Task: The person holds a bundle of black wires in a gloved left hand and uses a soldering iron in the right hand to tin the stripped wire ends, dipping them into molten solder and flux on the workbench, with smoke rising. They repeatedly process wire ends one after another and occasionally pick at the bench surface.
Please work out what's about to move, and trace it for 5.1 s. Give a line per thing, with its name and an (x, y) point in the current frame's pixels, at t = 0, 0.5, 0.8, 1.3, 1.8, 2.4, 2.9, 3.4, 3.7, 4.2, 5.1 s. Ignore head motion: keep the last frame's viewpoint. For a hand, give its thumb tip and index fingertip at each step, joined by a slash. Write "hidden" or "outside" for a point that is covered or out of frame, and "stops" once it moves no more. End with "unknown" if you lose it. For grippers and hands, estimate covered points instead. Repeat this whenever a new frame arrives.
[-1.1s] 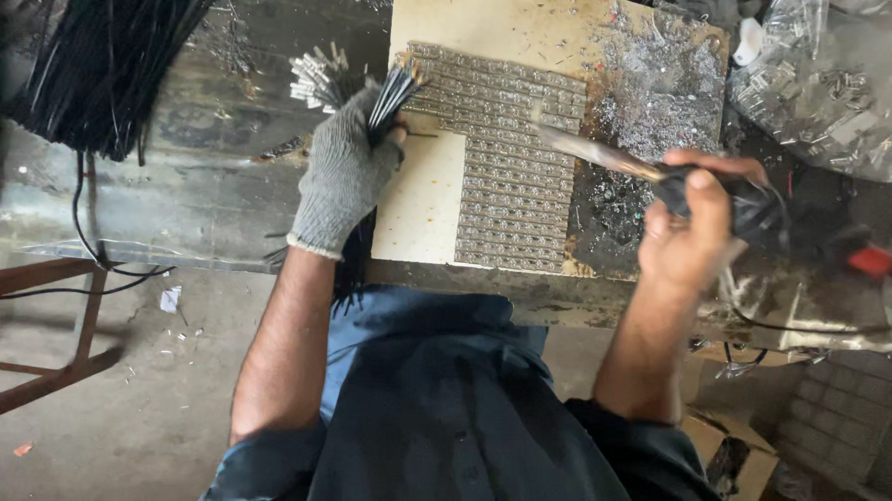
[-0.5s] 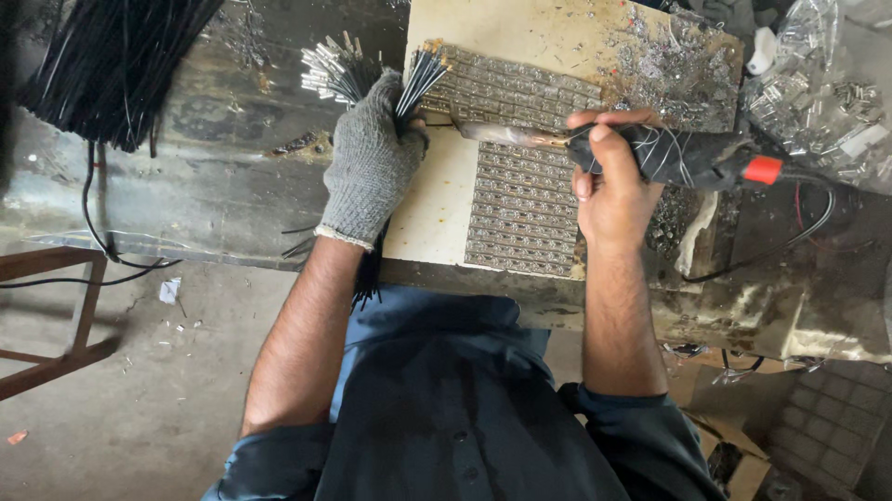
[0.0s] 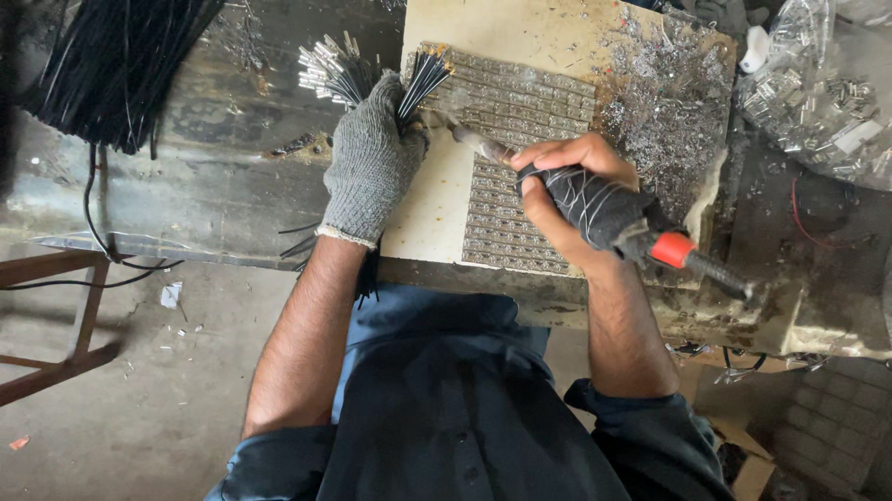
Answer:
bundle of black wires with metal tips: (385, 147) (369, 151) (325, 178) (337, 175) (375, 160) (377, 148) (393, 145) (395, 149) (393, 148) (327, 163) (329, 123)
black soldering iron with red band: (578, 199) (704, 213) (781, 256) (766, 240) (706, 217) (668, 181) (643, 159) (606, 180) (686, 205) (765, 243) (610, 109)
left hand: (413, 120)/(401, 81) (399, 127)/(383, 79) (353, 167)/(341, 140) (369, 149)/(365, 133) (413, 135)/(412, 114) (415, 130)/(416, 97) (421, 124)/(408, 74) (426, 128)/(408, 76) (421, 122)/(412, 82) (361, 142)/(361, 109) (364, 93)/(356, 63)
right hand: (529, 180)/(548, 167) (685, 195)/(697, 186) (787, 235)/(796, 218) (749, 219)/(770, 212) (685, 195)/(698, 189) (645, 164)/(660, 152) (608, 140)/(621, 130) (554, 160)/(575, 152) (678, 183)/(698, 171) (740, 217)/(764, 213) (579, 95)/(589, 81)

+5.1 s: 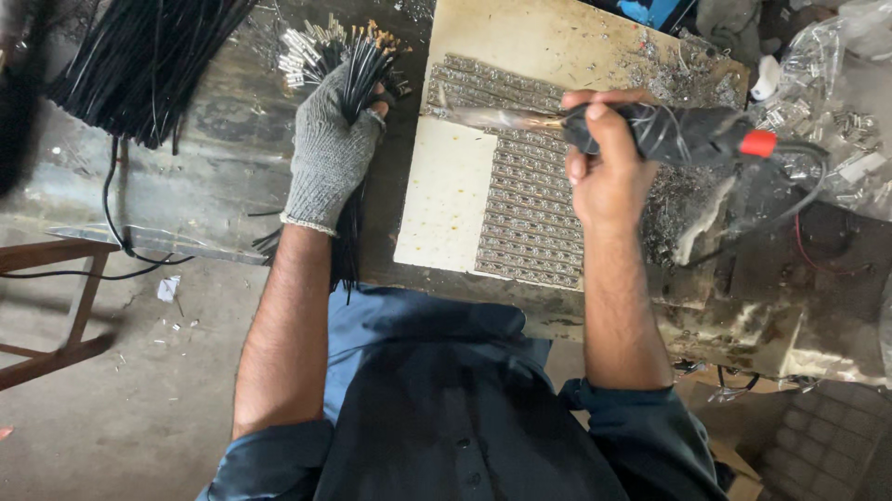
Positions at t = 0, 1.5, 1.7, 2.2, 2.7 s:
bundle of black wires with metal tips: (348, 128) (291, 122) (339, 144) (358, 137) (360, 134)
black soldering iron with red band: (627, 129) (786, 279) (760, 263) (719, 216) (647, 151)
left hand: (384, 100)/(378, 71) (310, 97)/(320, 71) (376, 128)/(370, 99) (398, 103)/(395, 92) (407, 102)/(394, 79)
right hand: (597, 114)/(607, 101) (786, 256)/(801, 247) (750, 241)/(771, 231) (720, 200)/(732, 189) (616, 129)/(632, 118)

